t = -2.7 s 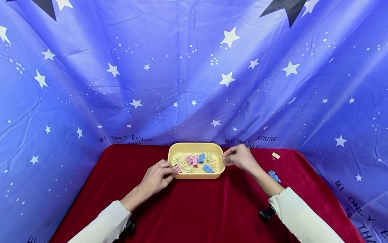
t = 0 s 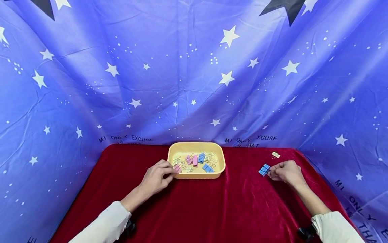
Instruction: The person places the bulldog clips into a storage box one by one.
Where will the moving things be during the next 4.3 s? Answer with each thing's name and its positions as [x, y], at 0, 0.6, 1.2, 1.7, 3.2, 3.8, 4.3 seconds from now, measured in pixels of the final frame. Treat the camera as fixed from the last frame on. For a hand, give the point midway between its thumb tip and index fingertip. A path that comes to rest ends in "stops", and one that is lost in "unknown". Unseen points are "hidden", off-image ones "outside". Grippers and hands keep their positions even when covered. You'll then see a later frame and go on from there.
large blue bulldog clip: [264, 169] [257, 164] [243, 159] [228, 155] [201, 167] stops
right hand: [279, 173] [271, 164] [254, 154] [239, 149] [228, 160] [253, 153] [270, 151]

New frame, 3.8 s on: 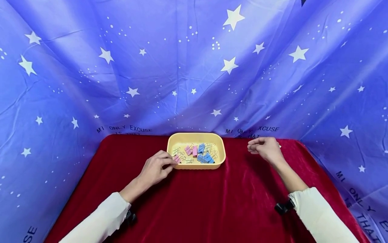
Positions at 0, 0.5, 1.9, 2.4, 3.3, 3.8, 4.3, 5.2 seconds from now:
small pale yellow bulldog clip: hidden hidden hidden hidden [254, 140] [232, 142] [216, 148] [200, 158]
right hand: [254, 146] [272, 143] unknown

